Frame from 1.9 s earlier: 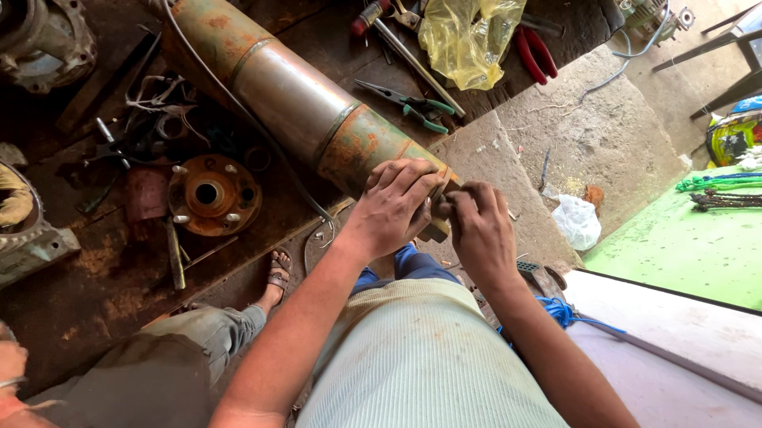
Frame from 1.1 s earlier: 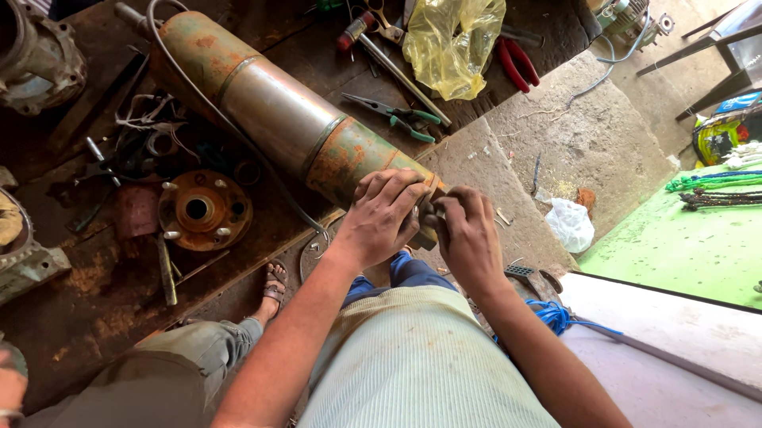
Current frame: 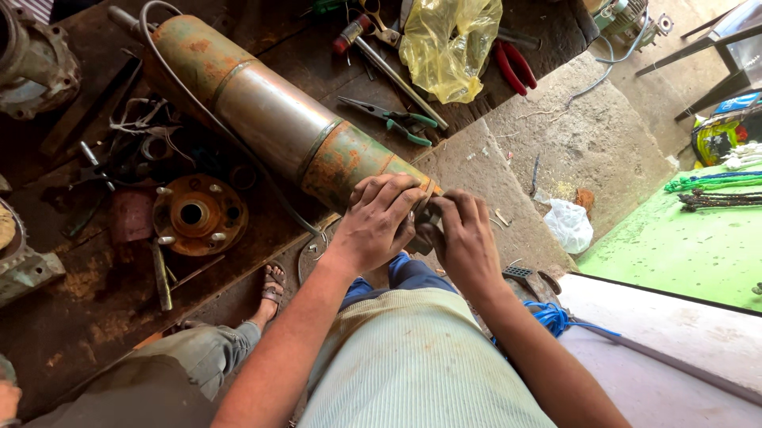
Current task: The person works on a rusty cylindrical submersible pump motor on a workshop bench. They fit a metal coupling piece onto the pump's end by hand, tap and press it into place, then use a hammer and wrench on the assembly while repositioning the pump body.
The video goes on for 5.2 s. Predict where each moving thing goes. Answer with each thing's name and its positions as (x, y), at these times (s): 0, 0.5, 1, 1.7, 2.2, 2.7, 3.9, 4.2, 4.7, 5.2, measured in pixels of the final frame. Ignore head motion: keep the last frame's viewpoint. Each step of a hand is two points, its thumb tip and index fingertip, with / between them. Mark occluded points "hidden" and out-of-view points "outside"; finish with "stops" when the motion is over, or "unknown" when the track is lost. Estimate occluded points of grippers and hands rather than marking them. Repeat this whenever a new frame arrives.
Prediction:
rusty cylindrical pump motor: (288, 127) (289, 127) (294, 127) (300, 128) (304, 126) (322, 96) (328, 90) stops
small dark metal coupling piece: (425, 219) (425, 218) hidden hidden (498, 26) (475, 216) (436, 215) (434, 216) hidden hidden
left hand: (412, 220)/(420, 192) (411, 222)/(420, 193) (406, 221)/(417, 197) (414, 217)/(413, 196) (428, 195)/(417, 174) (427, 142)/(419, 127) (447, 118)/(435, 105) stops
right hand: (427, 227)/(434, 200) (426, 223)/(431, 202) (480, 80)/(471, 65) (448, 48)/(449, 52) (490, 39)/(492, 21) (466, 225)/(462, 212) (430, 212)/(431, 203) (436, 203)/(428, 204) (439, 204)/(426, 210) (432, 205)/(424, 209)

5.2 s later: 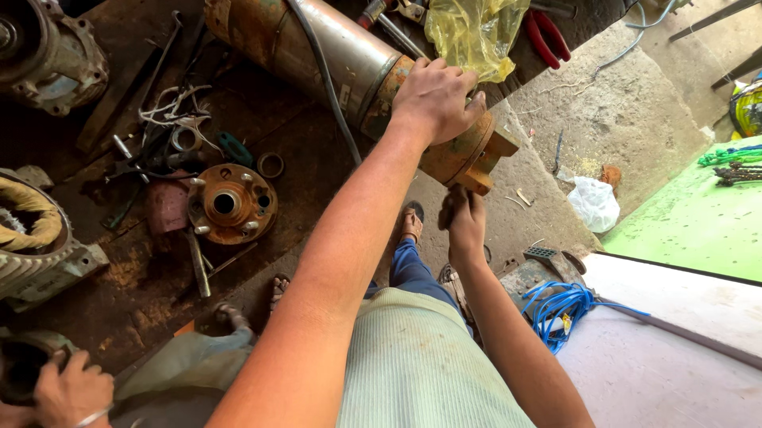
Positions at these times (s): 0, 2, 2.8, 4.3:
rusty cylindrical pump motor: (357, 74) hidden (376, 76) (349, 87)
right hand: (459, 187)/(451, 192) (472, 175)/(467, 176) (475, 178)/(472, 196) (497, 180)/(489, 177)

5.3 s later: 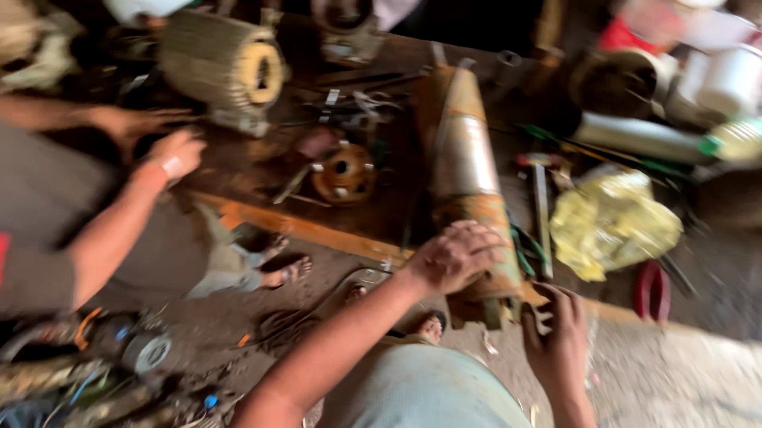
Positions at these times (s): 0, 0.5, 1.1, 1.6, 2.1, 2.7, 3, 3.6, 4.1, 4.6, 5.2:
rusty cylindrical pump motor: (467, 184) (471, 185) (478, 191) (484, 196) (484, 201) (491, 200) (486, 200) (470, 193) stops
left hand: (488, 262)/(501, 257) (276, 227)/(268, 212) (274, 171)/(265, 154) (337, 234)/(337, 228) (312, 191)/(312, 182) (324, 198)/(326, 195) (313, 192)/(313, 187) (343, 230)/(349, 222) (364, 252)/(369, 245) (383, 263)/(387, 250) (374, 276)/(373, 265)
right hand: (525, 310)/(536, 287) (508, 278)/(520, 264) unknown

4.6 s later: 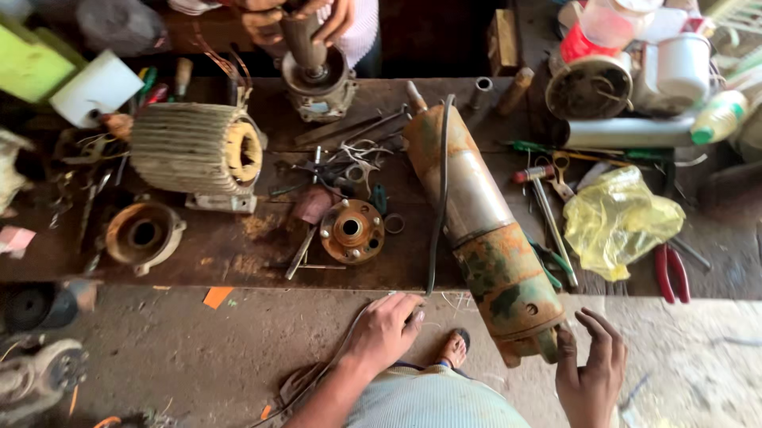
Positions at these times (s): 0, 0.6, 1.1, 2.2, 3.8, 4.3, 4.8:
rusty cylindrical pump motor: (479, 224) (483, 223) (480, 223) (495, 234) hidden (478, 218) (478, 218)
open-ended steel wrench: hidden hidden hidden hidden hidden outside (24, 408)
long steel spanner: hidden hidden hidden hidden hidden outside (43, 396)
left hand: (420, 316)/(419, 302) (414, 333)/(409, 320) (370, 240)/(366, 228) outside (163, 240)/(178, 232) (144, 351)/(137, 342) outside/(25, 367)
right hand: (564, 332)/(582, 316) (531, 315)/(540, 289) (532, 322)/(554, 298) (549, 319)/(583, 321) unknown

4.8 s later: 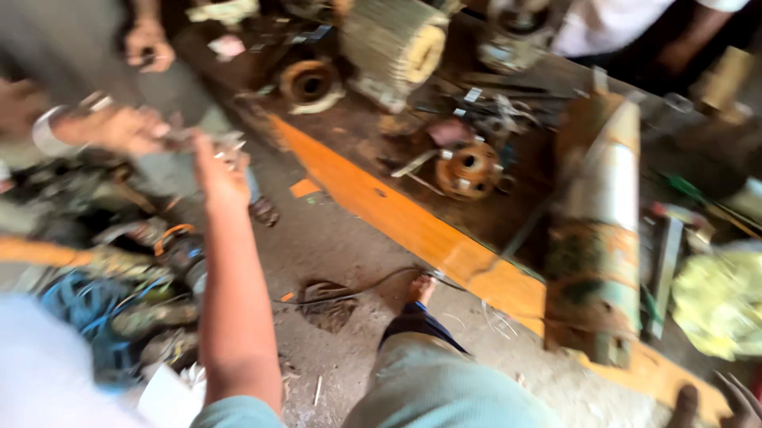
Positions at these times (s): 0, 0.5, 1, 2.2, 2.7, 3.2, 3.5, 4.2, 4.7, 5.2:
rusty cylindrical pump motor: (598, 216) (598, 216) (598, 216) (598, 216) (598, 216) (602, 197) (586, 199) (583, 201) stops
open-ended steel wrench: (196, 141) (484, 229) (513, 200) (690, 389) (708, 411) (682, 387) (644, 353) (668, 395) (698, 338) (709, 397)
long steel spanner: (208, 143) (479, 189) (507, 183) stops
left hand: (187, 125)/(205, 121) (467, 239)/(478, 253) (518, 203)/(511, 209) (606, 356)/(611, 334) (620, 357)/(631, 354) (582, 341)/(627, 312) (574, 354)/(633, 336) (563, 346)/(629, 338) stops
right hand: (687, 377)/(712, 380) (669, 390)/(699, 389) (628, 375)/(653, 364) (663, 417)/(652, 405) (652, 427)/(640, 405) (629, 426)/(633, 420) (589, 379)/(607, 382) (632, 418)/(640, 420) (663, 390)/(722, 422) outside

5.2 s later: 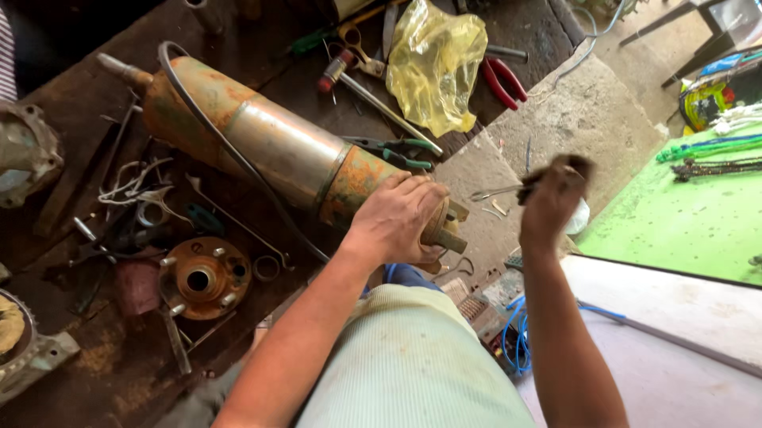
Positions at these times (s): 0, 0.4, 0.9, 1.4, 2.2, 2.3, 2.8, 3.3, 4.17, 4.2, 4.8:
rusty cylindrical pump motor: (300, 160) (300, 158) (297, 159) (296, 160) (304, 155) (305, 153) (304, 151) (300, 159) (313, 151) (311, 149) (310, 144)
open-ended steel wrench: (514, 189) (467, 246) (474, 178) (489, 238) (492, 197) (491, 182) (519, 183) (483, 206) (472, 173) (471, 176) (485, 211)
left hand: (438, 256)/(443, 190) (447, 249)/(451, 228) (461, 262)/(456, 252) (456, 262)/(454, 252) (461, 262)/(452, 257) (464, 260)/(453, 257) (457, 248)/(460, 240) (460, 248)/(463, 239) (462, 254)/(466, 246) (460, 257)/(467, 247) (421, 258)/(459, 207)
right hand: (563, 158)/(558, 163) (458, 249)/(474, 246) (489, 138)/(482, 145) (490, 227)/(504, 226) (509, 168)/(516, 166) (508, 147)/(509, 143) (545, 162)/(551, 159) (496, 183)/(510, 169) (483, 129)/(473, 132) (481, 132)/(472, 134) (516, 204)/(505, 208)

